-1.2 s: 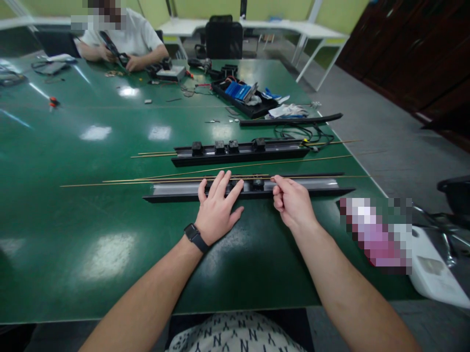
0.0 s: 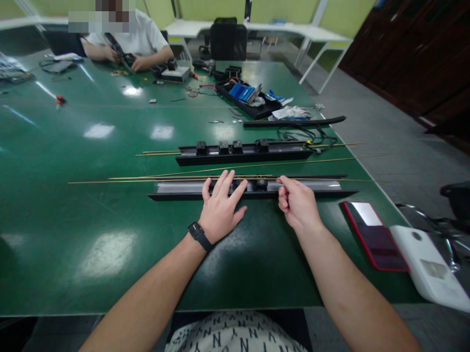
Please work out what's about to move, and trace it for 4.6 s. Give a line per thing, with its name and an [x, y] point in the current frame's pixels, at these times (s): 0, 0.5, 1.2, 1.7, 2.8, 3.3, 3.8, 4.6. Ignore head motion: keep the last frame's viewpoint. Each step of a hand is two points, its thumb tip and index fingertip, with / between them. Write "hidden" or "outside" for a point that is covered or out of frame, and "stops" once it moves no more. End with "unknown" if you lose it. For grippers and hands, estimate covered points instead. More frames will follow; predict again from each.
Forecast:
thin brass rod: [278, 179] [294, 178] [327, 181] [342, 205] [297, 177] [280, 180] stops
right hand: [279, 176]/[279, 181] [298, 167]/[295, 182] [329, 176]/[339, 180] [345, 203]/[362, 207] [298, 170]/[296, 174] [278, 175]/[274, 188] [283, 172]/[281, 181] [285, 175]/[284, 180]

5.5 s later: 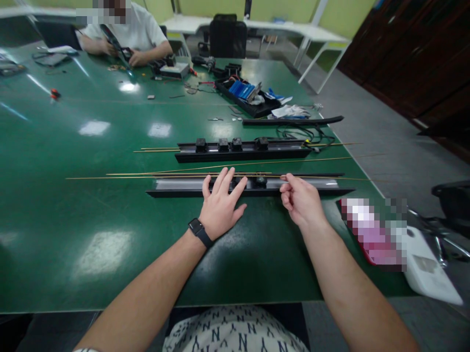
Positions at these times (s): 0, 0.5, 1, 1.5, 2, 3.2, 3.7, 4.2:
left hand: [244, 204]/[246, 180] [244, 204]/[246, 180] [244, 204]/[246, 181] [245, 204]/[247, 181] [245, 205]/[247, 182] [236, 200]/[247, 185] stops
right hand: [286, 174]/[283, 177] [285, 172]/[280, 181] [284, 171]/[279, 182] stops

